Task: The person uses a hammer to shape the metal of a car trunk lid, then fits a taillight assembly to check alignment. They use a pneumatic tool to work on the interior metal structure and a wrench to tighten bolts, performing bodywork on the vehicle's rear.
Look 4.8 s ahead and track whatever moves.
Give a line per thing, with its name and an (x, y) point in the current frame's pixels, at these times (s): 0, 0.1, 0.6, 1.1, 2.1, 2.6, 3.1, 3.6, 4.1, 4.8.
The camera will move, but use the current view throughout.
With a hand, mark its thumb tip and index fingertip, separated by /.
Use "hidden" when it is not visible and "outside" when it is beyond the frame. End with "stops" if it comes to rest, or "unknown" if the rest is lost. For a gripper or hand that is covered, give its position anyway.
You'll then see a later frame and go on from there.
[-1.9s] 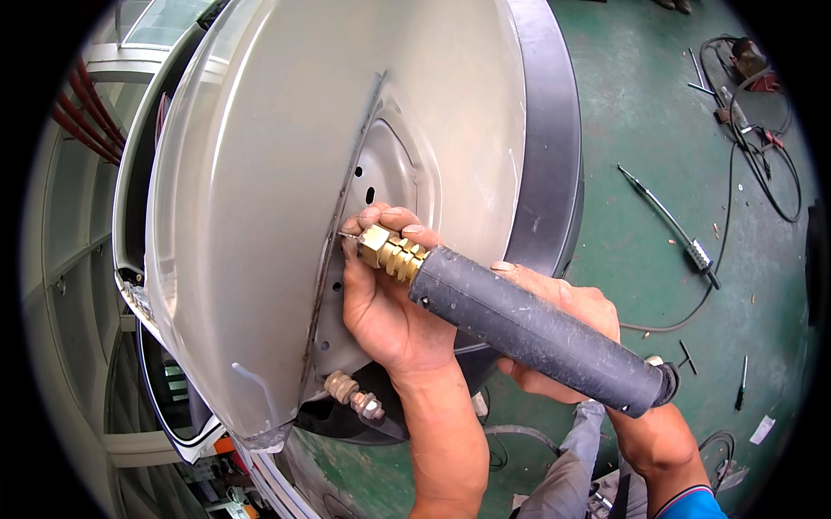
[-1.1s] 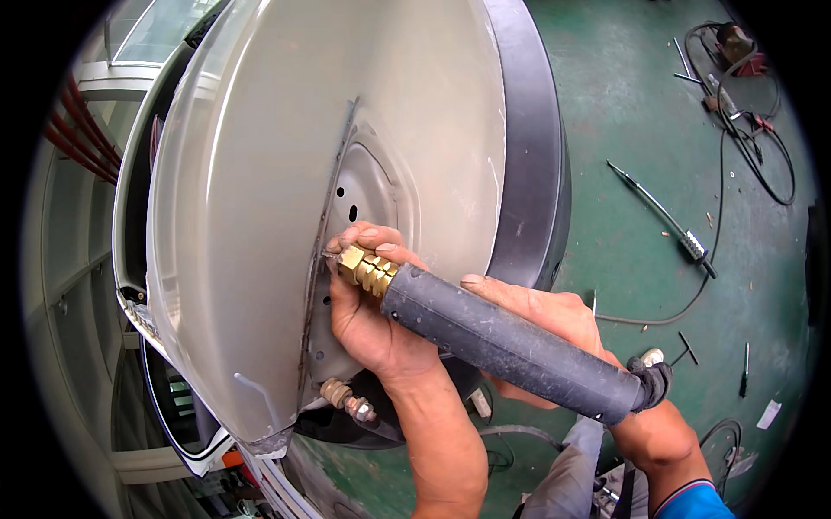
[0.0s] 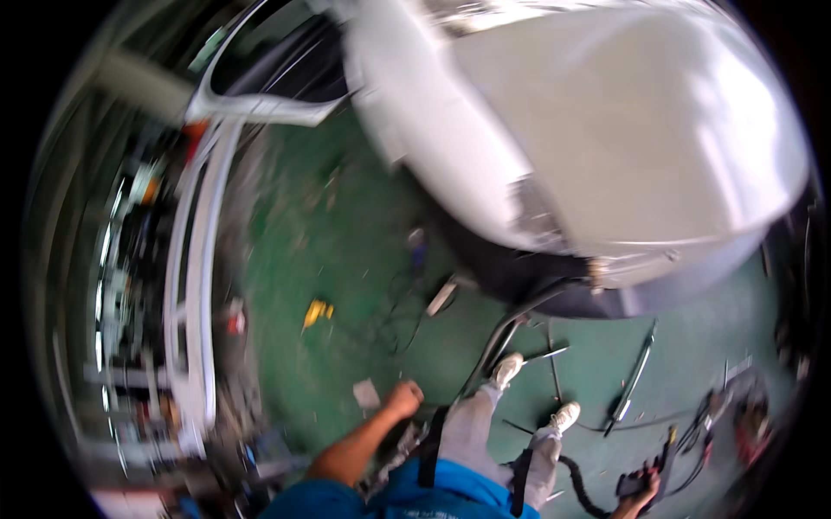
black spot welding gun with brass tip: (656, 470) (655, 467) (648, 415) (648, 398) (653, 415) (664, 442) (669, 462) (644, 365) (641, 337) (636, 329)
handful of metal pull washers: hidden hidden hidden hidden outside outside (632, 319) (647, 243) (645, 239) (653, 241)
left hand: (423, 395)/(420, 394) (398, 398)/(395, 397) outside outside outside (411, 478)/(416, 468) (627, 311)/(631, 313) (641, 237)/(651, 243) (640, 233)/(652, 236) (650, 243)/(652, 249)
right hand: (655, 475)/(657, 463) (650, 478)/(649, 470) (636, 411)/(629, 412) (633, 401)/(627, 401) (655, 423)/(649, 419) (656, 445)/(652, 437) (657, 478)/(658, 447) (623, 374)/(653, 346) (632, 340)/(655, 314) (617, 335)/(652, 307)

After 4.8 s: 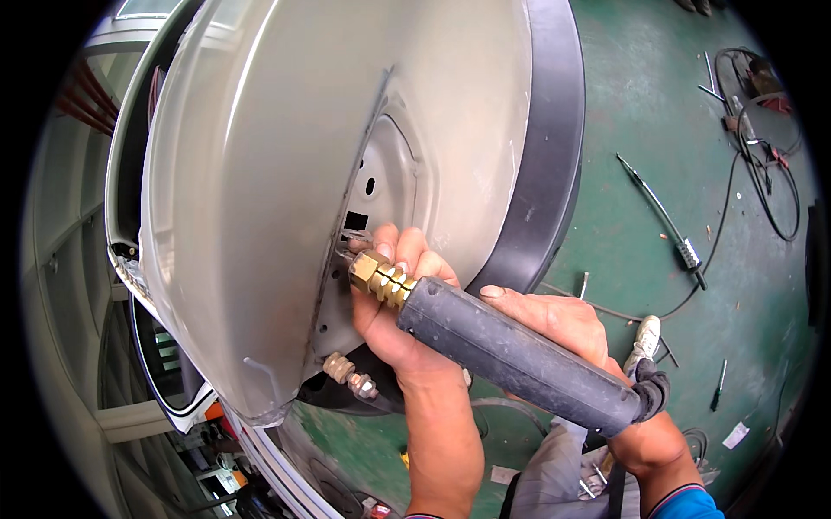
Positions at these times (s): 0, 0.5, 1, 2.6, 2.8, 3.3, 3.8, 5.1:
black spot welding gun with brass tip: (506, 350) (505, 349) (503, 357) (546, 360) (531, 365) (502, 361) (491, 365) (615, 354)
handful of metal pull washers: (348, 254) (347, 255) (339, 257) (358, 265) (351, 262) (349, 260) (344, 263) (443, 340)
left hand: (338, 271)/(372, 255) (346, 264)/(370, 254) (349, 265)/(364, 244) (341, 282)/(362, 267) (333, 273)/(352, 258) (340, 268)/(357, 257) (344, 277)/(359, 263) (421, 315)/(430, 294)
right hand: (492, 384)/(491, 296) (503, 362)/(487, 298) (501, 369)/(490, 299) (530, 380)/(533, 320) (519, 381)/(517, 325) (489, 393)/(494, 308) (488, 369)/(481, 309) (588, 379)/(613, 306)

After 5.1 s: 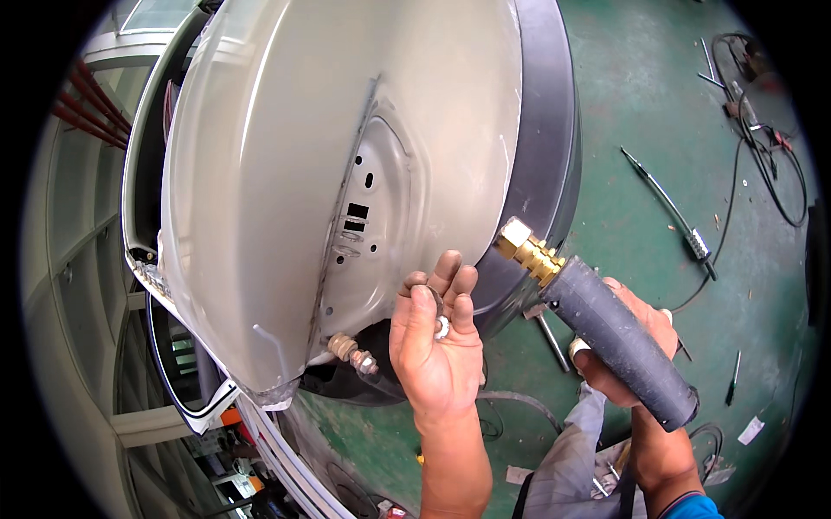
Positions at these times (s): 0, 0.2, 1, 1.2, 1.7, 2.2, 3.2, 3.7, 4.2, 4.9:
black spot welding gun with brass tip: (608, 331) (598, 338) (530, 347) (509, 350) (482, 349) (476, 348) (470, 348) (474, 348) (535, 366) (573, 350)
handful of metal pull washers: (438, 318) (433, 315) (365, 263) (352, 263) (342, 264) (340, 265) (338, 266) (339, 265) (362, 279) (392, 298)
left hand: (417, 294)/(425, 275) (406, 295)/(413, 280) (352, 273)/(375, 258) (341, 270)/(362, 263) (345, 275)/(368, 262) (336, 280)/(365, 266) (336, 285)/(360, 262) (341, 279)/(361, 260) (409, 295)/(408, 250) (374, 290)/(381, 272)
right hand: (584, 359)/(602, 282) (576, 360)/(591, 289) (520, 359)/(515, 299) (499, 368)/(496, 297) (482, 347)/(471, 292) (474, 355)/(465, 292) (469, 355)/(462, 294) (477, 351)/(462, 297) (531, 365)/(525, 316) (559, 354)/(566, 303)

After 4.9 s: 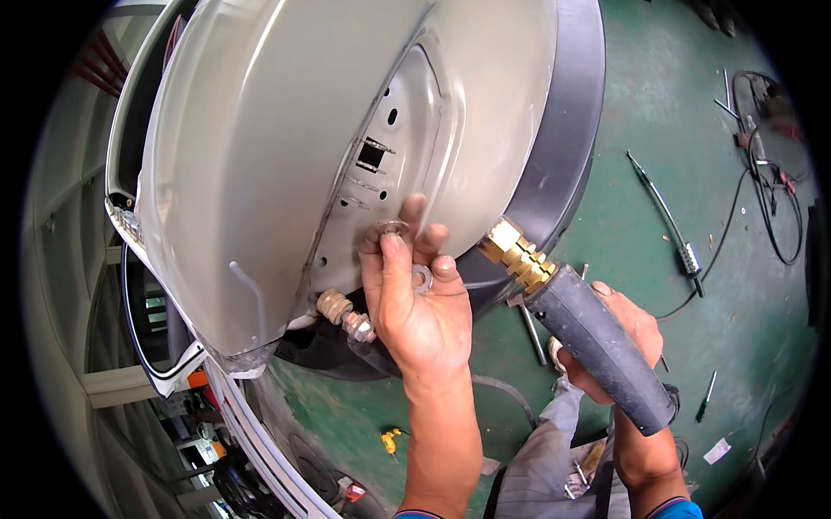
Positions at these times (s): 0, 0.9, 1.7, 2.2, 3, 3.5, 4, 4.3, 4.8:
black spot welding gun with brass tip: (591, 337) (536, 334) (486, 338) (483, 340) (516, 359) (623, 349) (673, 335) (710, 319) (730, 294)
handful of metal pull washers: (405, 253) (354, 217) (341, 220) (336, 219) (346, 217) (349, 200) (349, 200) hidden hidden
left hand: (381, 243)/(392, 223) (342, 223)/(372, 225) (337, 233)/(367, 234) (338, 234)/(363, 234) (340, 233)/(355, 227) (368, 242)/(392, 201) (559, 370)/(565, 362) (586, 393)/(591, 387) (577, 347)/(578, 343)
right hand: (571, 341)/(592, 284) (520, 344)/(527, 284) (484, 346)/(489, 275) (487, 350)/(485, 273) (524, 353)/(521, 292) (605, 364)/(624, 310) (656, 360)/(661, 324) (705, 328)/(699, 328) (729, 305)/(732, 315)

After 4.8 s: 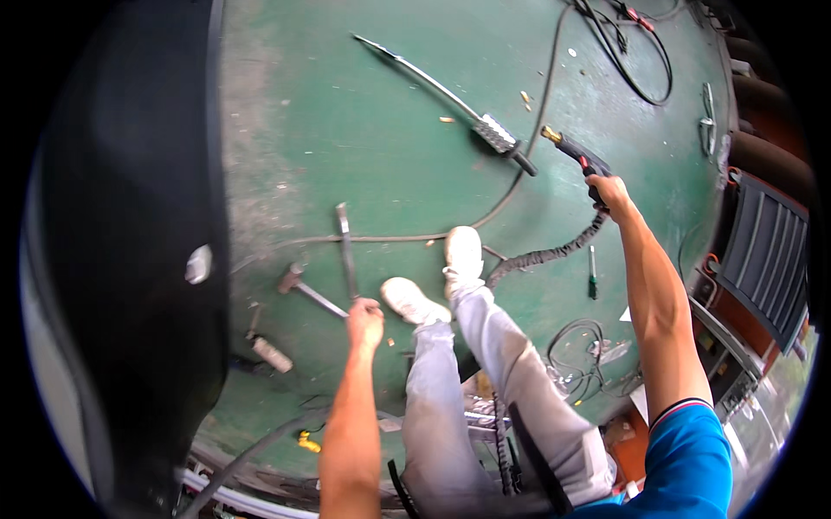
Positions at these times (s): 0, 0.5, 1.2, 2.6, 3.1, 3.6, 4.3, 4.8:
black spot welding gun with brass tip: (584, 161) (558, 169) (573, 163) stops
thin L-shaped steel rod: hidden hidden hidden (342, 404) (290, 514) (101, 321) (50, 243) (51, 267)
left hand: (376, 309)/(377, 302) (387, 266)/(375, 251) (389, 442)/(384, 430) outside unknown
right hand: (587, 180)/(595, 191) (573, 211)/(583, 209) (524, 298)/(528, 286) (355, 501)/(342, 485) outside unknown

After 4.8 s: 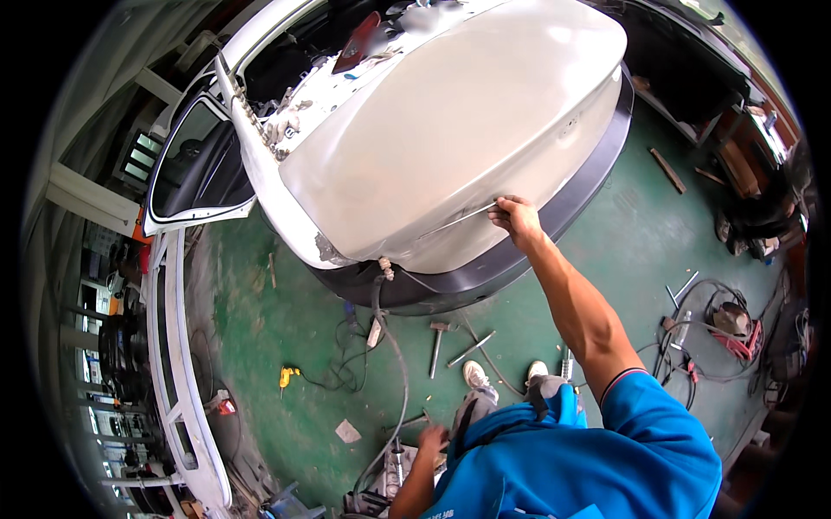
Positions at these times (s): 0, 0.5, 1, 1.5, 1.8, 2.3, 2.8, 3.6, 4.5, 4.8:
thin L-shaped steel rod: (457, 221) (461, 217) (464, 217) (428, 233) (419, 238) (426, 232) stops
slide hammer with hook: (567, 361) (567, 361) (567, 361) (567, 361) (567, 361) (567, 361) (567, 361) (573, 328) (466, 295) (455, 295)
left hand: (441, 426)/(444, 427) (441, 439)/(445, 440) (429, 455)/(436, 457) (434, 444)/(437, 443) (437, 455)/(441, 455) (424, 459)/(428, 458) (372, 421)/(372, 420) (440, 412)/(436, 414) (465, 281)/(473, 281) (456, 271)/(459, 268)
right hand: (501, 198)/(496, 198) (503, 193)/(497, 192) (503, 195)/(498, 196) (466, 211)/(465, 214) (455, 221)/(454, 221) (467, 227)/(461, 222) (526, 364)/(527, 365) (562, 378)/(569, 373) (504, 392)/(506, 389) (492, 383)/(491, 382)

